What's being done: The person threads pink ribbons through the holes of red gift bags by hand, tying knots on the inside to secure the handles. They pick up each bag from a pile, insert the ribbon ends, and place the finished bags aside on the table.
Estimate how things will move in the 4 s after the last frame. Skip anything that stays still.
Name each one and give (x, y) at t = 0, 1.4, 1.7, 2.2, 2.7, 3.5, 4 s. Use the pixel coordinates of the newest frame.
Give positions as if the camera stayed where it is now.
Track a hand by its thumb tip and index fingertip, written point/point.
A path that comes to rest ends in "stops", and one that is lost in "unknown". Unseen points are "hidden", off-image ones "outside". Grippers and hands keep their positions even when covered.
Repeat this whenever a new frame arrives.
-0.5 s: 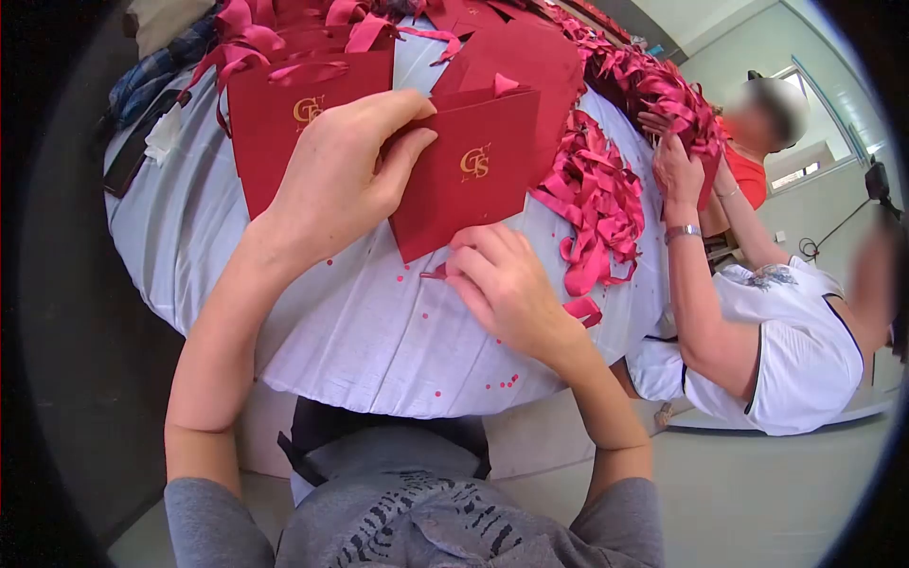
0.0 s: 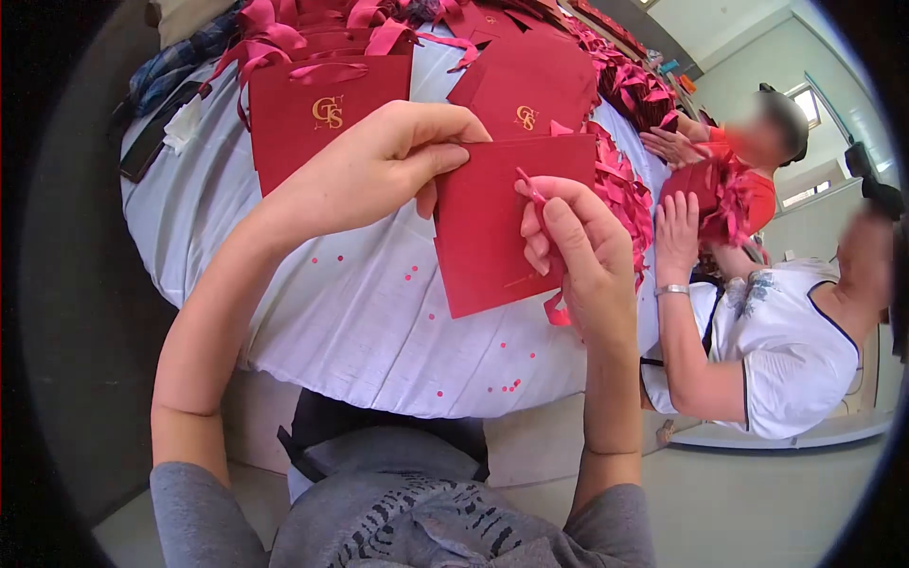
red gift bag with gold logo: (504, 227) (535, 206) (545, 207) (534, 255) (562, 266) (575, 250) (568, 238)
pink ribbon: (540, 207) (557, 240) (562, 244) (575, 256) (523, 257) (545, 201) (532, 183)
left hand: (465, 156)/(482, 152) (504, 205)/(515, 184) (519, 214)/(532, 194) (519, 228)/(544, 204) (506, 233)/(534, 206) (540, 257)/(554, 233) (538, 250)/(556, 228)
right hand: (548, 203)/(527, 185) (533, 215)/(557, 224) (541, 214)/(556, 223) (550, 237)/(583, 210) (529, 215)/(526, 210) (557, 118)/(544, 130) (539, 53)/(520, 68)

